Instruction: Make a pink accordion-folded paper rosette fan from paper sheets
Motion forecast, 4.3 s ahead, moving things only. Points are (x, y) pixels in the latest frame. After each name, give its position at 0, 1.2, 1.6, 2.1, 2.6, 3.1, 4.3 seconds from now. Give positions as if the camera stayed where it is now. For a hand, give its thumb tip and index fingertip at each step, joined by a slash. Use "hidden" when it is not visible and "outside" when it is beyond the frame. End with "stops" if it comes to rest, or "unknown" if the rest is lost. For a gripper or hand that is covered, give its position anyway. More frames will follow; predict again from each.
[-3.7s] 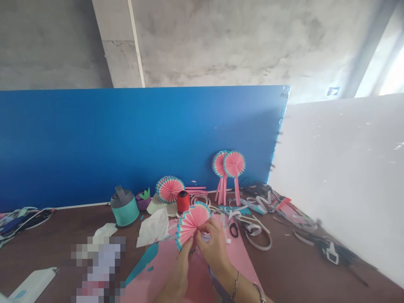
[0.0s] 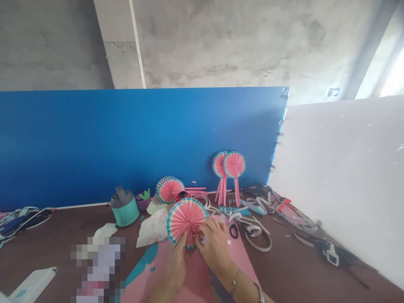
pink paper rosette with teal edge: (187, 222) (176, 224) (178, 231) stops
thin white tape roll: hidden (206, 227) (208, 221) (203, 224) (202, 225) (205, 224) (219, 214)
short white tape strip: hidden hidden hidden hidden hidden (188, 231) (173, 219)
left hand: (188, 235)/(189, 230) (183, 228)/(189, 229) (195, 239)/(194, 224) (196, 243)/(195, 226) (193, 237)/(192, 238) (182, 231)/(179, 232) (165, 222)/(159, 215)
right hand: (201, 233)/(199, 236) (216, 234)/(209, 233) (210, 225)/(207, 229) (198, 233)/(197, 237) (196, 238)/(195, 240) (202, 233)/(196, 238) (219, 217)/(214, 215)

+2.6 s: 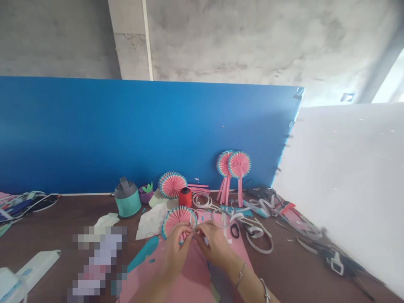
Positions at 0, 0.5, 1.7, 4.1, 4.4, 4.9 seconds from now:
pink paper rosette with teal edge: (179, 224) (179, 224) (179, 224) (179, 224) (179, 224) (189, 220)
thin white tape roll: (203, 222) (207, 221) (220, 212) stops
short white tape strip: hidden (189, 227) (175, 214) hidden hidden hidden
left hand: (194, 233)/(193, 234) (184, 226)/(180, 227) (167, 216)/(161, 209) unknown
right hand: (197, 234)/(196, 236) (203, 230)/(197, 235) (221, 215)/(215, 214) (201, 239)/(193, 216) (202, 236)/(197, 213) (206, 226)/(200, 209)

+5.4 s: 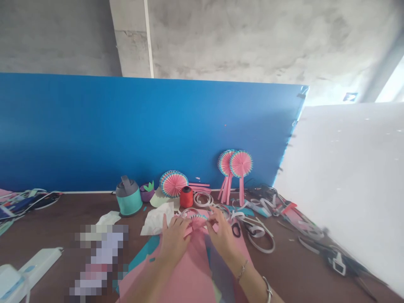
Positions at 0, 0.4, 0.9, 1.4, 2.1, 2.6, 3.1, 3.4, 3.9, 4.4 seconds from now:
short white tape strip: hidden (218, 220) (197, 233) hidden hidden hidden hidden hidden hidden hidden
left hand: (185, 232)/(192, 224) (188, 226)/(194, 221) (188, 226)/(193, 224) (189, 228)/(195, 224) (190, 229)/(196, 225) (193, 230)/(199, 225) (195, 233)/(202, 230) (195, 234)/(202, 231) (193, 233)/(202, 232) (193, 234)/(201, 234)
right hand: (210, 222)/(209, 208) (215, 219)/(212, 221) (207, 234)/(202, 237) (207, 231)/(202, 235) (208, 230)/(204, 234) (206, 229)/(205, 234) (207, 229)/(205, 232) (208, 230)/(207, 234) (208, 233)/(207, 227) (209, 231)/(209, 226)

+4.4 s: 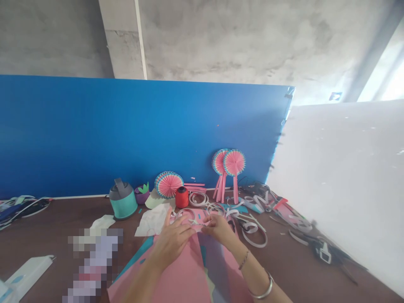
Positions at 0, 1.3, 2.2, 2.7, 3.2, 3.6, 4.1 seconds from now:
pink paper rosette with teal edge: (191, 223) (185, 222) (172, 214) (169, 221) stops
pink paper sheet: (185, 271) (185, 271) (181, 267) (201, 249) (204, 249) (211, 221) (220, 211)
left hand: (188, 233)/(196, 233) (184, 225)/(192, 220) (170, 224)/(173, 216) (154, 209)/(159, 208) (152, 258)/(153, 245) (157, 243)/(156, 240) (151, 235)/(151, 225)
right hand: (204, 230)/(204, 224) (203, 215)/(205, 220) (196, 243)/(194, 241) (210, 215)/(210, 218) (211, 217)/(211, 217) (231, 207)/(233, 207) (235, 207)/(238, 210)

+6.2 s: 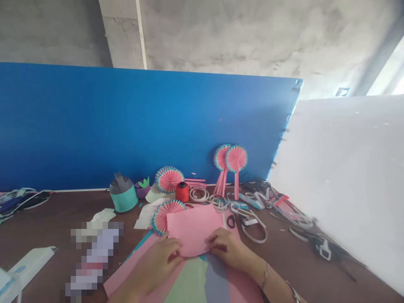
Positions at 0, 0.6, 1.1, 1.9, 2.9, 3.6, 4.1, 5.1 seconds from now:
left hand: (182, 258)/(182, 259) (174, 252)/(176, 258) (171, 248)/(174, 255) (170, 247)/(173, 255) (166, 249)/(172, 251) (177, 254)/(200, 250) (167, 254)/(176, 265) (186, 251)/(188, 256)
right hand: (210, 249)/(208, 254) (211, 245)/(214, 252) (214, 240)/(220, 249) (217, 240)/(224, 246) (220, 241)/(226, 242) (223, 241)/(225, 240) (228, 244)/(220, 239) (208, 246)/(208, 248)

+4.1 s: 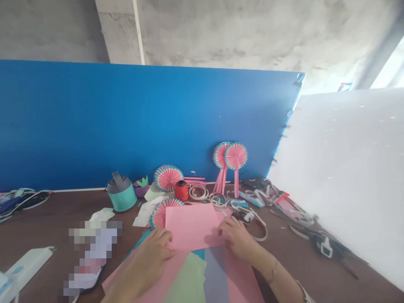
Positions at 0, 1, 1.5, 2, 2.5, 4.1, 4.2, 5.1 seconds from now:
left hand: (166, 253)/(175, 263) (185, 249)/(188, 254) (183, 253)/(187, 258) (171, 249)/(175, 259) (172, 247)/(174, 257) (167, 247)/(171, 252) stops
right hand: (228, 242)/(220, 237) (208, 244)/(208, 246) (207, 246)/(210, 251) (217, 239)/(217, 245) (218, 242)/(219, 248) (210, 239)/(216, 244) (210, 239)/(216, 244) (214, 233)/(220, 243)

